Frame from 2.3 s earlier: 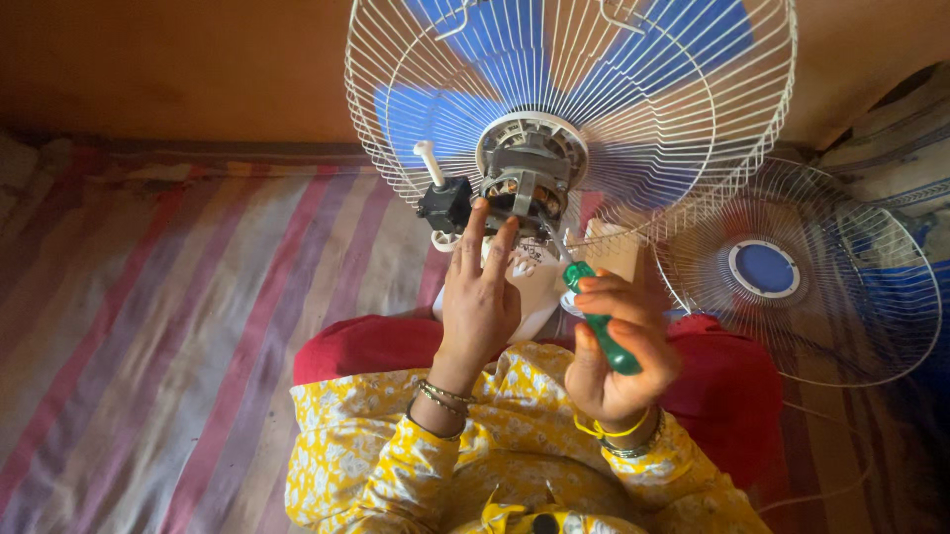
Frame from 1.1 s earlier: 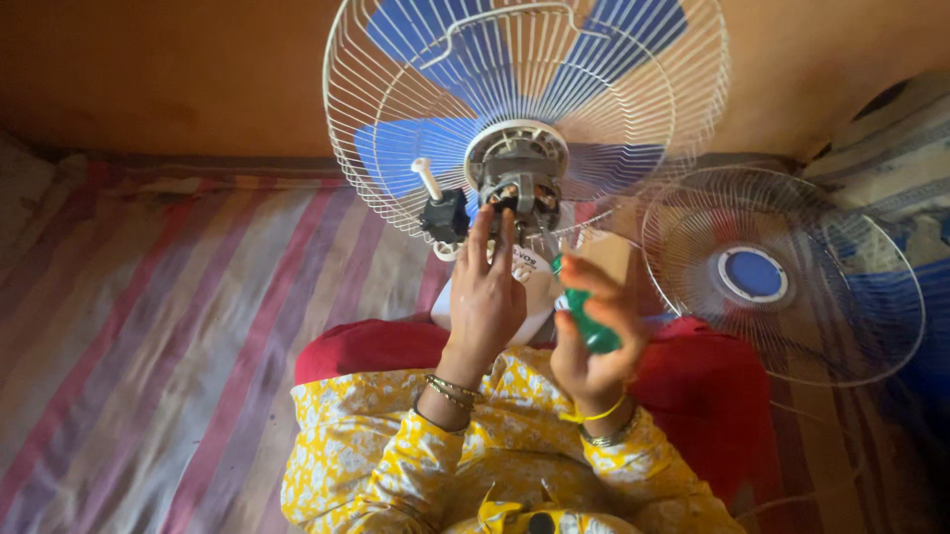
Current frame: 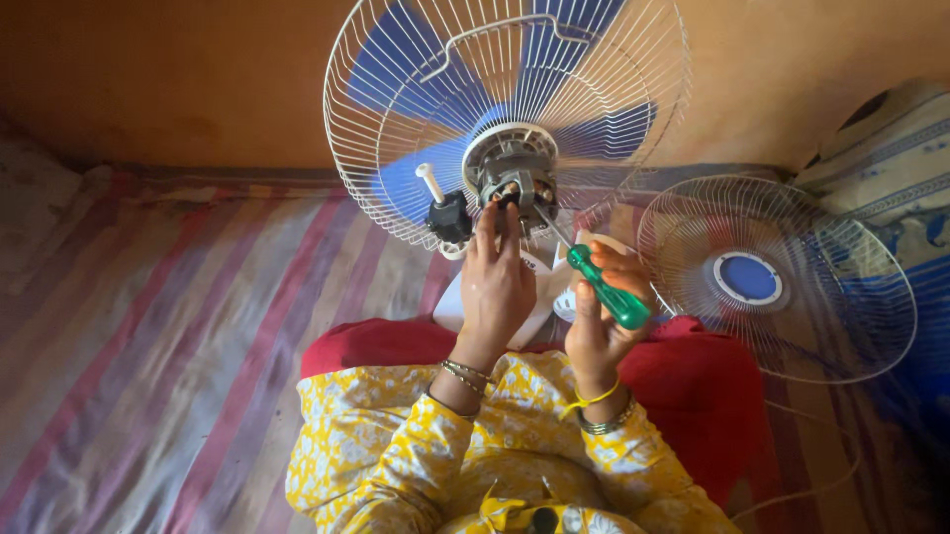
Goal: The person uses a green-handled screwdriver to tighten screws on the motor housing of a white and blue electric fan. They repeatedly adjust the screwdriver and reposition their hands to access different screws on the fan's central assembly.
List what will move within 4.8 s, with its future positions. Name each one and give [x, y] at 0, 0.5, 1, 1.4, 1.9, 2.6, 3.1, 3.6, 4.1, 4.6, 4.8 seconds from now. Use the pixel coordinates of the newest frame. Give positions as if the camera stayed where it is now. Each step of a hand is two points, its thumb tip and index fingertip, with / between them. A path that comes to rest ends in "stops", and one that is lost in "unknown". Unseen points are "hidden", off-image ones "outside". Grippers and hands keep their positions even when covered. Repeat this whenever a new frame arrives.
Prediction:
green-handled screwdriver: [586, 267] [603, 271] [581, 245] [605, 261] [597, 259] [590, 257] [582, 281] [591, 260] [575, 297] [580, 272] [591, 291]
white and blue electric fan: [509, 159] [516, 163] [501, 159] [506, 160] [510, 159] [534, 165] [545, 161] [530, 158] [544, 160] [534, 145] [535, 147]
left hand: [517, 266]/[506, 207] [513, 266]/[502, 205] [521, 269]/[508, 207] [521, 268]/[503, 205] [515, 266]/[503, 205] [519, 261]/[504, 200] [522, 256]/[506, 199] [528, 261]/[511, 208] [525, 255]/[503, 207] stops
right hand: [584, 284]/[607, 275] [615, 284]/[647, 276] [585, 258]/[630, 254] [636, 283]/[671, 282] [602, 274]/[640, 273] [585, 271]/[613, 264] [581, 322]/[613, 319] [581, 297]/[618, 280] [566, 359]/[608, 361] [567, 341]/[601, 342] [592, 358]/[614, 335]

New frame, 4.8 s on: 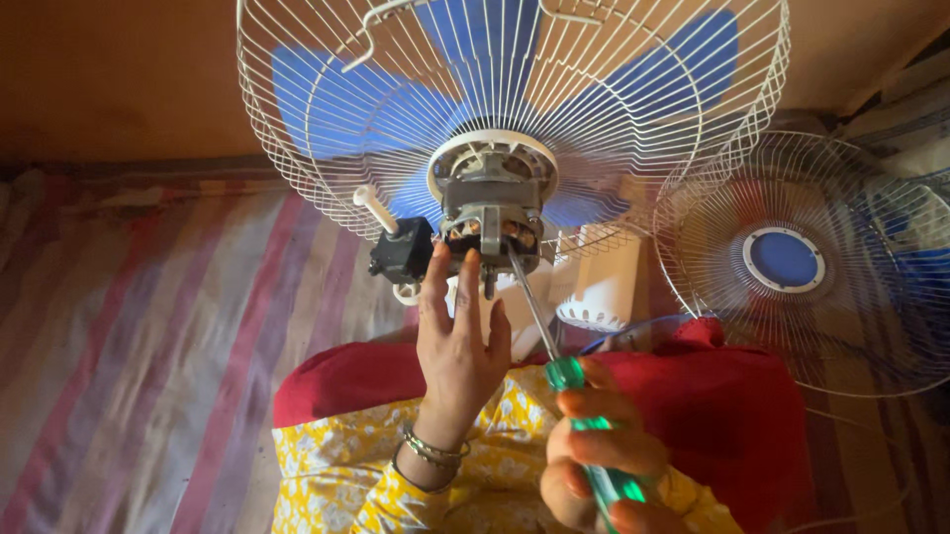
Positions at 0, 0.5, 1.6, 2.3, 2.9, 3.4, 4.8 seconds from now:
green-handled screwdriver: [568, 381] [529, 382] [562, 383] [547, 384] [553, 386] [561, 371] [573, 373]
right hand: [571, 478]/[598, 454] [509, 452]/[547, 494] [547, 440]/[597, 441] [527, 442]/[570, 454] [528, 438]/[575, 451] [543, 423]/[591, 428] [589, 441]/[641, 402]

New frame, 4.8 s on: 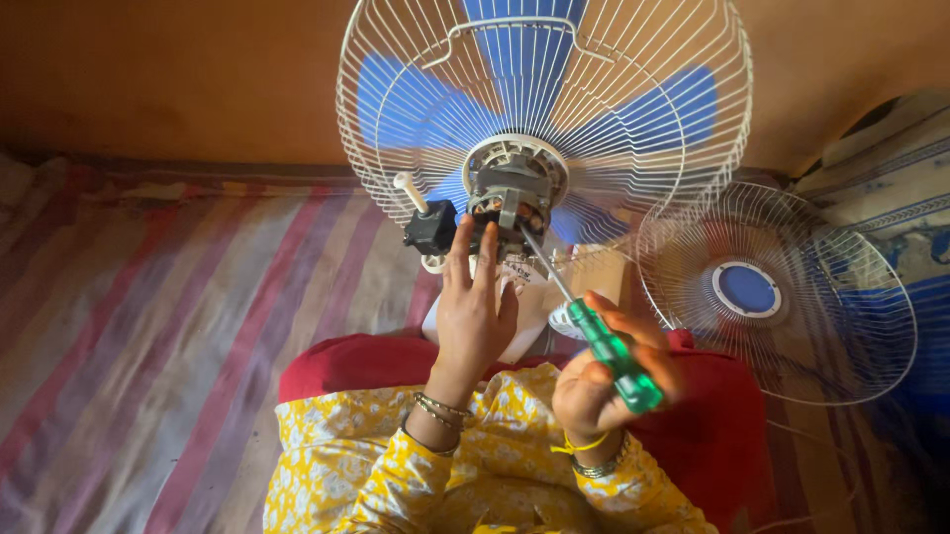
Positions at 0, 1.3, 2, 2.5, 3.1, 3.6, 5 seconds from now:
green-handled screwdriver: [585, 319] [581, 307] [579, 296] [598, 284] [564, 302] [578, 310] [589, 285]
right hand: [597, 372]/[641, 343] [578, 352]/[620, 347] [588, 337]/[628, 330] [615, 311]/[659, 297] [563, 339]/[601, 343] [581, 356]/[616, 349] [603, 314]/[645, 305]

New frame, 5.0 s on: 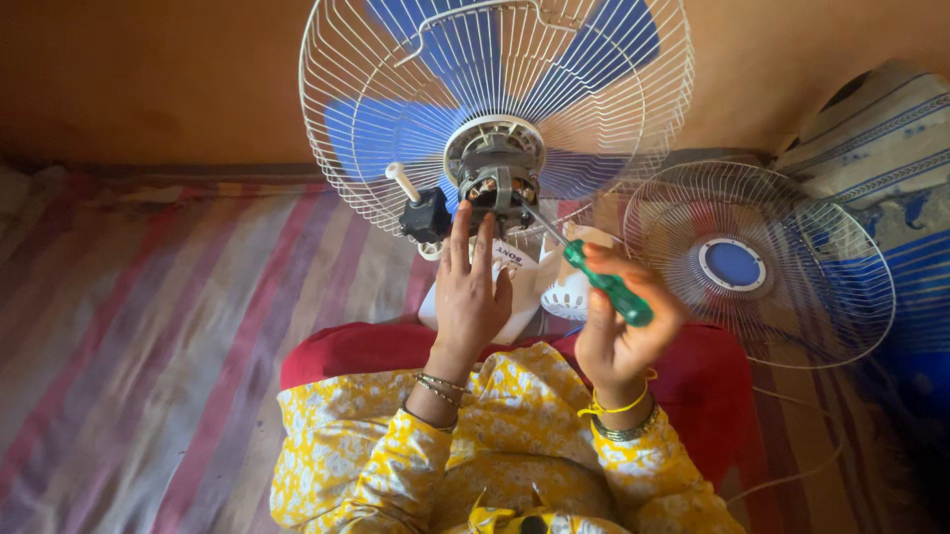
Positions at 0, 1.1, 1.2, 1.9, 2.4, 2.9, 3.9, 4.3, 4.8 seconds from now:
green-handled screwdriver: [582, 260] [580, 269] [585, 267] [631, 262] [578, 273] [550, 249] [595, 158] [586, 164] [561, 148]
white and blue electric fan: [494, 153] [496, 152] [496, 152] [490, 150] [492, 150] [494, 149] [518, 163] stops
left hand: [504, 272]/[486, 214] [503, 267]/[475, 206] [503, 267]/[475, 206] [519, 277]/[505, 216] [524, 283]/[522, 238] [524, 296]/[522, 268] [526, 303]/[532, 277] stops
right hand: [596, 287]/[636, 275] [601, 310]/[634, 294] [612, 305]/[646, 287] [674, 309]/[717, 294] [603, 322]/[657, 301] [566, 293]/[618, 267] [604, 170]/[649, 123] [587, 166]/[637, 125] [553, 149]/[583, 120]

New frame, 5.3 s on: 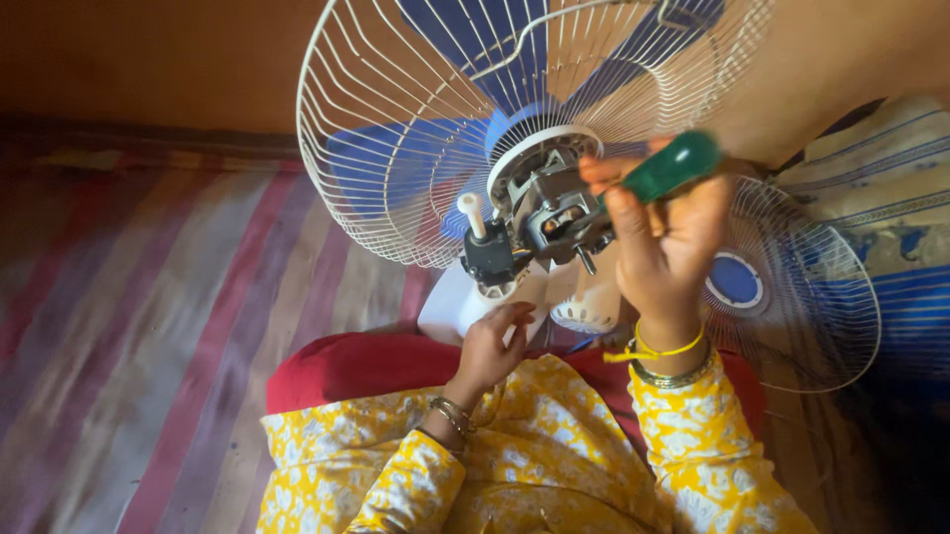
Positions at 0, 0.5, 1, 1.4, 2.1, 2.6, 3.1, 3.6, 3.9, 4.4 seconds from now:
green-handled screwdriver: [641, 185] [605, 212] [609, 267] [607, 282] [586, 271] [605, 279] [606, 279] [600, 271] [593, 257] [584, 290]
white and blue electric fan: [543, 169] [538, 214] [550, 218] [562, 214] [561, 193] [560, 221] [557, 235] [546, 230] [543, 221] [556, 223]
left hand: [523, 325]/[531, 304] [541, 314]/[538, 280] [578, 279]/[578, 232] [578, 301]/[574, 270] [565, 275]/[549, 248] [578, 280]/[569, 252] [576, 292]/[574, 261] [556, 285]/[561, 248] [549, 276]/[552, 238] [568, 293]/[563, 259]
right hand: [616, 187]/[659, 152] [583, 225]/[606, 191] [592, 285]/[615, 233] [589, 297]/[598, 245] [545, 291]/[593, 233] [563, 296]/[600, 246] [583, 306]/[602, 254] [571, 299]/[597, 241] [586, 278]/[605, 227] [561, 311]/[581, 264]

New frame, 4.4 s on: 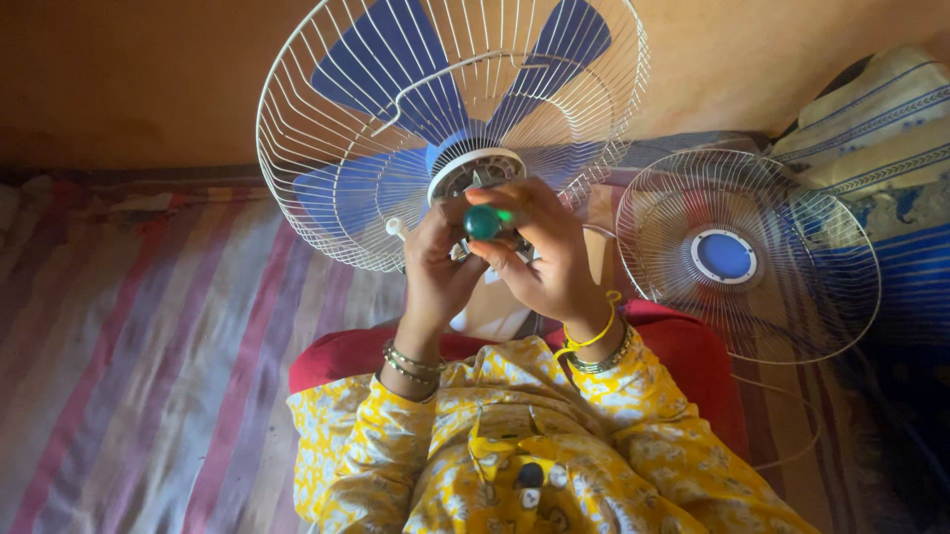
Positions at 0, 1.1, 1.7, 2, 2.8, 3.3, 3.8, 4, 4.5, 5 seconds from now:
green-handled screwdriver: [482, 223] [497, 239] [478, 237] [476, 250] [486, 252] [485, 253] [489, 250] [495, 242] [491, 242] [487, 247]
left hand: [498, 243]/[485, 211] [495, 256]/[487, 228] [489, 253]/[485, 221] [489, 254]/[487, 230] [488, 269]/[489, 235] [491, 266]/[488, 232] [496, 263]/[493, 226] [493, 257]/[492, 226] [490, 263]/[489, 230] [489, 268]/[490, 231]
right hand: [470, 245]/[472, 198] [472, 257]/[489, 194] [472, 252]/[472, 203] [455, 266]/[460, 233] [481, 267]/[486, 232] [470, 267]/[483, 223] [477, 265]/[499, 223] [492, 260]/[493, 236] [498, 257]/[499, 236] [481, 266]/[496, 238]

